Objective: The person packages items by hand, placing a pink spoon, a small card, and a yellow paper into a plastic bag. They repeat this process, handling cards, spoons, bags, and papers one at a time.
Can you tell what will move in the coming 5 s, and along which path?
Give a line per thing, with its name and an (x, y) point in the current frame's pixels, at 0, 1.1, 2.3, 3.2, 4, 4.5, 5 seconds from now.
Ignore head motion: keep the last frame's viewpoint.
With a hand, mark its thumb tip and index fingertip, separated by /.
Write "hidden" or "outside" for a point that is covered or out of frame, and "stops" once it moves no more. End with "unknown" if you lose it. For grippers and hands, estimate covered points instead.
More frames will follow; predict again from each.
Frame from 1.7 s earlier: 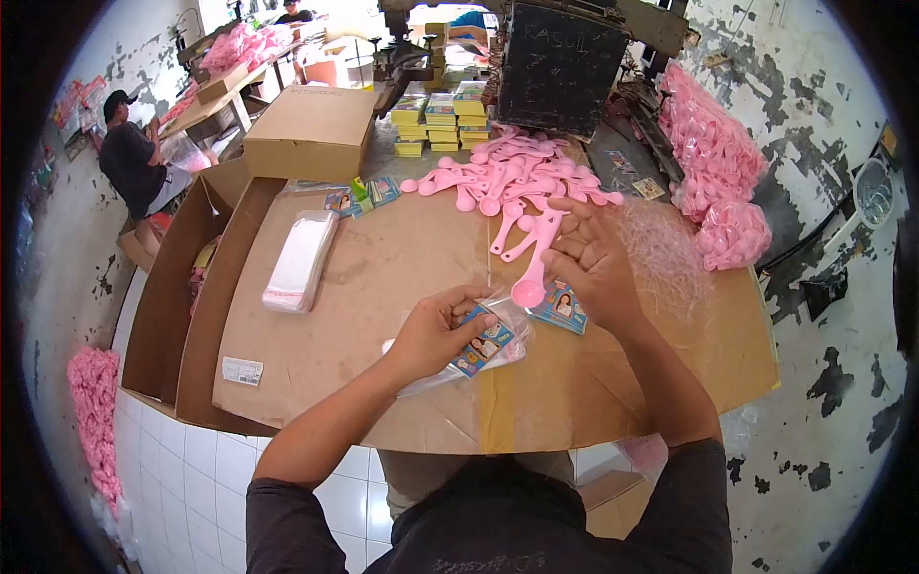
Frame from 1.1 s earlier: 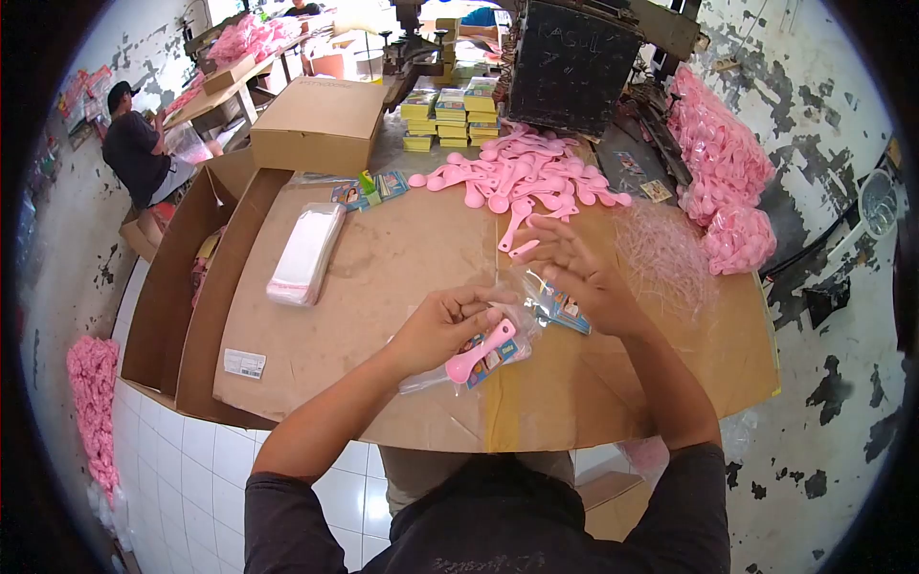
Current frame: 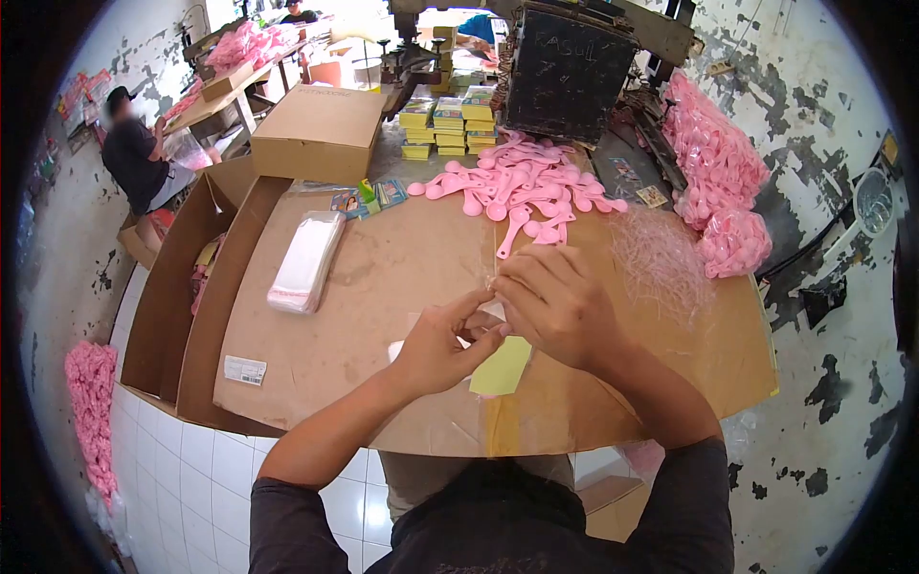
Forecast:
pink plastic spoon: hidden (503, 370) (509, 379) (194, 178) hidden hidden hidden
blue picture card with yellow back: (500, 366) (505, 345) (511, 345) (185, 215) hidden hidden hidden
clear plastic bag: (500, 354) (505, 338) (512, 348) (187, 206) hidden hidden hidden
blue picture card with yellow back: (565, 309) (565, 309) (565, 309) (565, 309) (555, 299) (553, 294) (545, 301)
clear plastic bag: hidden hidden hidden (460, 348) (478, 332) (487, 340) (485, 341)
left hand: (498, 332)/(500, 295) (496, 309)/(502, 286) (491, 323)/(500, 312) (273, 223)/(294, 194) (488, 308)/(483, 290) (501, 326)/(500, 300) (499, 330)/(500, 299)
right hand: (514, 304)/(510, 287) (525, 329)/(513, 306) (540, 321)/(530, 310) (583, 293)/(582, 274) (561, 300)/(557, 280) stops

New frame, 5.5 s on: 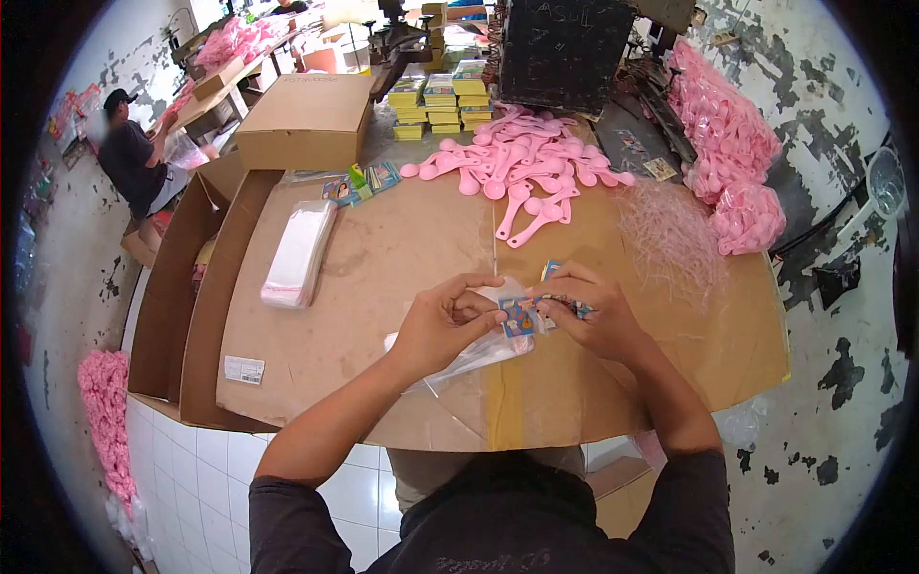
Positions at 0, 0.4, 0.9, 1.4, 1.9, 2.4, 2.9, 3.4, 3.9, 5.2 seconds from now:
blue picture card with yellow back: (534, 313) (505, 307) (481, 335) (474, 333) (473, 341) (473, 345) (473, 359) (476, 359) (485, 351) (528, 332)
clear plastic bag: (488, 327) (491, 328) (481, 335) (470, 336) (470, 345) (470, 348) (472, 354) (477, 354) (487, 349) (523, 320)
pink plastic spoon: hidden hidden hidden hidden hidden hidden hidden (571, 177) (535, 269) (522, 302)
heap of pink plastic spoons: (518, 156) (518, 156) (518, 156) (508, 158) (501, 173) stops
left hand: (499, 320)/(499, 283) (493, 310)/(487, 270) (481, 296)/(476, 265) (487, 306)/(481, 274) (489, 312)/(485, 280) (487, 315)/(486, 284) (487, 325)/(492, 298) (491, 322)/(498, 298) (495, 317)/(501, 295) (511, 330)/(529, 283)
right hand: (547, 307)/(535, 291) (540, 305)/(533, 280) (540, 271)/(526, 246) (532, 175)/(542, 150) (575, 197)/(569, 188) (657, 169)/(651, 169) (611, 168)/(605, 167) (575, 180)/(565, 163) (540, 262)/(543, 206) (542, 290)/(542, 272)

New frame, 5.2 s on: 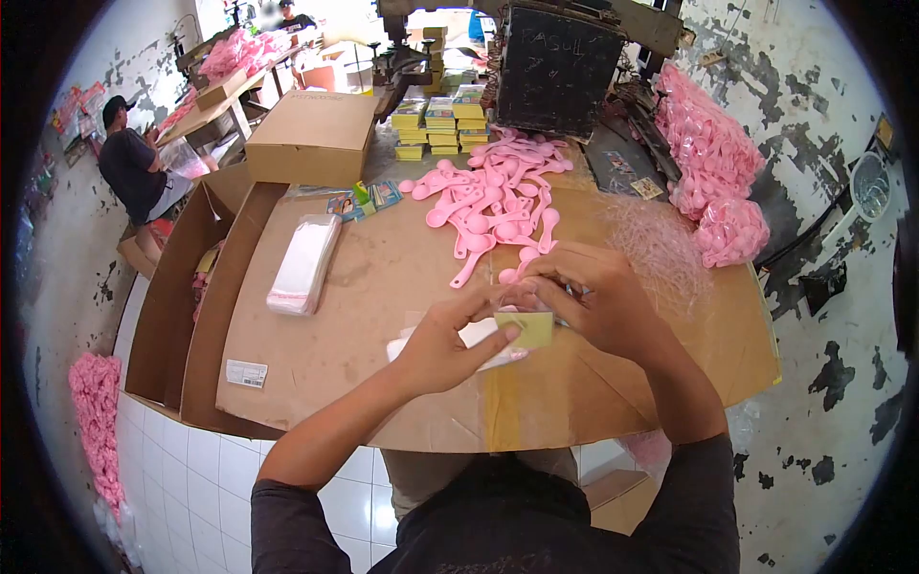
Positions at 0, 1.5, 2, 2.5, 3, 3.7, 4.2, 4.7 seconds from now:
blue picture card with yellow back: (524, 330) (513, 341) (506, 333) (513, 328) (511, 334) (514, 335) (514, 337) (506, 314)
clear plastic bag: (518, 321) (512, 334) (505, 326) (511, 323) (510, 330) (514, 337) (514, 339) (505, 317)
pink plastic spoon: (518, 304) (524, 365) (516, 358) (518, 358) (519, 364) (518, 369) (518, 372) (512, 349)
left hand: (508, 330)/(524, 289) (497, 305)/(499, 275) (486, 302)/(486, 270) (495, 307)/(499, 297) (484, 288)/(494, 282) (492, 310)/(503, 298) (494, 313)/(504, 301) (492, 302)/(498, 283)
right hand: (535, 292)/(536, 277) (633, 252)/(635, 222) (518, 323)/(504, 288) (526, 313)/(514, 296) (526, 315)/(511, 301) (535, 306)/(523, 296) (537, 310)/(525, 301) (527, 320)/(514, 300)

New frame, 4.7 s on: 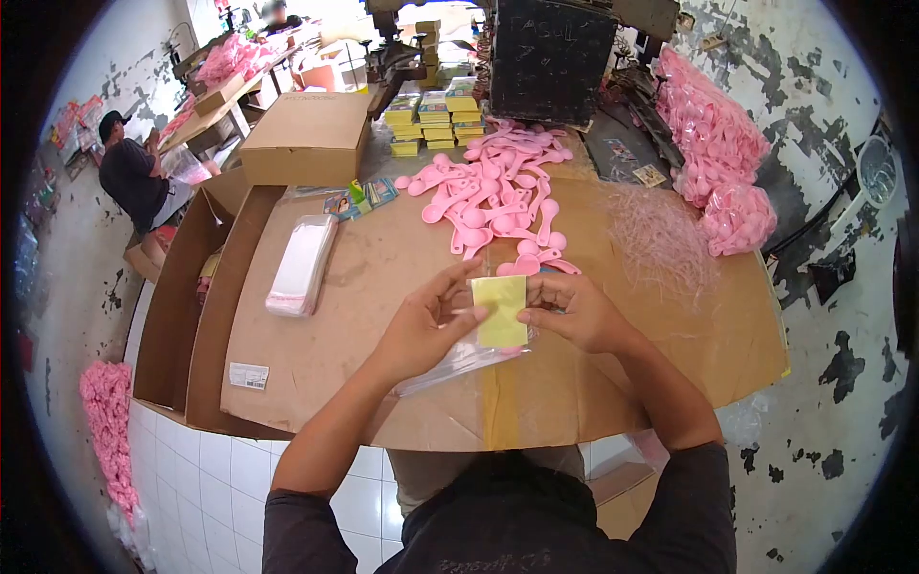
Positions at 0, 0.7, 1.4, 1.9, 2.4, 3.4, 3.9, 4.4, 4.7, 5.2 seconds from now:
blue picture card with yellow back: hidden (562, 291) (517, 330) (532, 295) (526, 309) (478, 347) (485, 346) (483, 349) (488, 342) (491, 340)
clear plastic bag: (452, 362) (452, 362) (465, 328) (468, 308) (481, 325) (472, 348) (469, 354) (473, 347) (471, 336) (479, 318)
pink plastic spoon: (517, 272) (517, 272) (517, 272) (517, 272) (517, 272) (508, 256) (521, 272) (516, 274) (475, 339) (502, 328)
left hand: (484, 299)/(491, 279) (451, 317)/(449, 287) (473, 304)/(471, 292) (477, 294)/(482, 294) (493, 316)/(497, 313) (490, 323)/(496, 317) (494, 314)/(504, 302) (494, 312)/(504, 303) (486, 299)/(502, 295) (485, 308)/(499, 276)
right hand: (522, 316)/(509, 296) (574, 289)/(573, 274) (529, 331)/(522, 319) (543, 303)/(537, 276) (546, 302)/(533, 278) (524, 267)/(512, 248) (527, 265)/(533, 211) (521, 268)/(531, 216) (526, 283)/(513, 262) (532, 286)/(518, 275)

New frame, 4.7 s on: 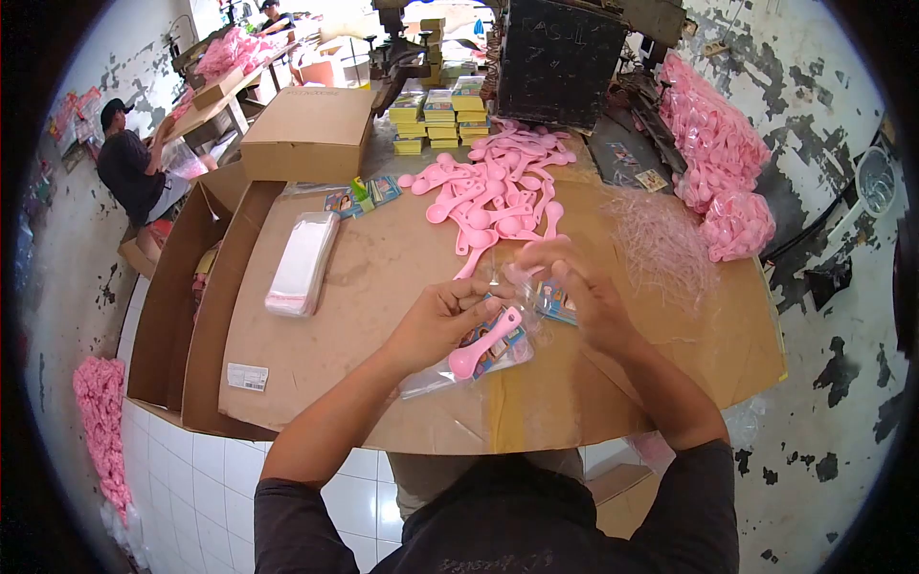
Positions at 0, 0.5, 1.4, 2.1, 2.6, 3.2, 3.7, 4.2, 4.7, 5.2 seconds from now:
blue picture card with yellow back: (498, 346) (503, 344) (512, 341) (509, 352) (503, 347) (499, 333) (503, 331) (519, 324) (521, 333) (521, 334)
clear plastic bag: (490, 342) (509, 321) (511, 331) (508, 342) (503, 337) (499, 328) (504, 327) (520, 324) (523, 331) (523, 335)
pink plastic spoon: (484, 343) (516, 333) (509, 370) hidden hidden (493, 364) (499, 366) (510, 365) (520, 364) (520, 367)
left hand: (497, 303)/(511, 299) (496, 312)/(511, 280) (503, 303)/(521, 298) (503, 315)/(500, 277) (502, 311)/(500, 271) (493, 290)/(495, 273) (490, 285)/(497, 282) (500, 298)/(507, 286) (491, 311)/(502, 299) (499, 312)/(509, 297)
right hand: (537, 287)/(525, 265) (548, 290)/(535, 280) (534, 284)/(521, 271) (521, 296)/(520, 270) (621, 239)/(625, 249) (672, 243)/(659, 224) (574, 292)/(564, 265) (538, 299)/(528, 288) (545, 301)/(535, 294) (543, 303)/(533, 297)

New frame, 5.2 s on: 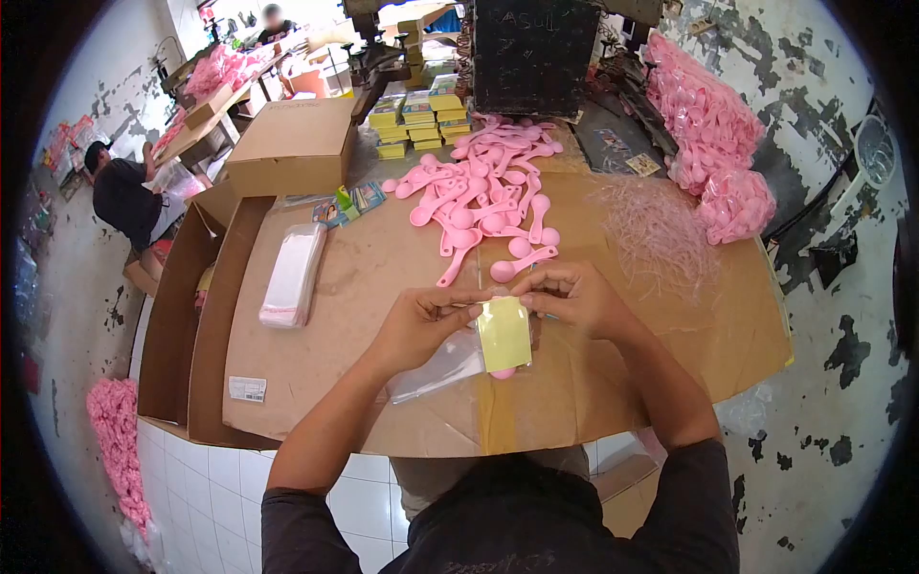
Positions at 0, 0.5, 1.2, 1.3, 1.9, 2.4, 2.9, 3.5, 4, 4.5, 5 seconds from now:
blue picture card with yellow back: (504, 334) (499, 327) (175, 274) (165, 288) hidden hidden hidden hidden hidden hidden hidden
clear plastic bag: (504, 336) (499, 330) (176, 267) (165, 287) hidden hidden hidden hidden hidden hidden hidden
pink plastic spoon: (503, 369) (501, 365) (181, 238) (155, 261) hidden hidden hidden hidden hidden hidden hidden
blue picture card with yellow back: (551, 294) (551, 294) (551, 294) (551, 294) (561, 278) (515, 326) (516, 319) (517, 314) (481, 342) (474, 342) (471, 330)
pink plastic spoon: (521, 263) (521, 263) (521, 263) (521, 263) (521, 263) (521, 263) (521, 263) (521, 263) (521, 263) (518, 262) (524, 282)
left hand: (479, 314)/(490, 297) (470, 305)/(480, 290) (201, 302)/(232, 264) (261, 290)/(290, 266) (471, 316)/(462, 310) (457, 302)/(457, 298) (445, 290)/(444, 280) (489, 326)/(493, 297) (488, 317)/(491, 292) (480, 316)/(484, 296) (478, 304)/(484, 288)
right hand: (525, 302)/(515, 295) (523, 315)/(511, 298) (564, 278)/(562, 252) (567, 287)/(561, 264) (567, 274)/(564, 256) (528, 323)/(520, 306) (530, 316)/(520, 300) (532, 307)/(524, 278) (521, 333)/(509, 319) (542, 256)/(532, 245) (566, 255)/(555, 254)

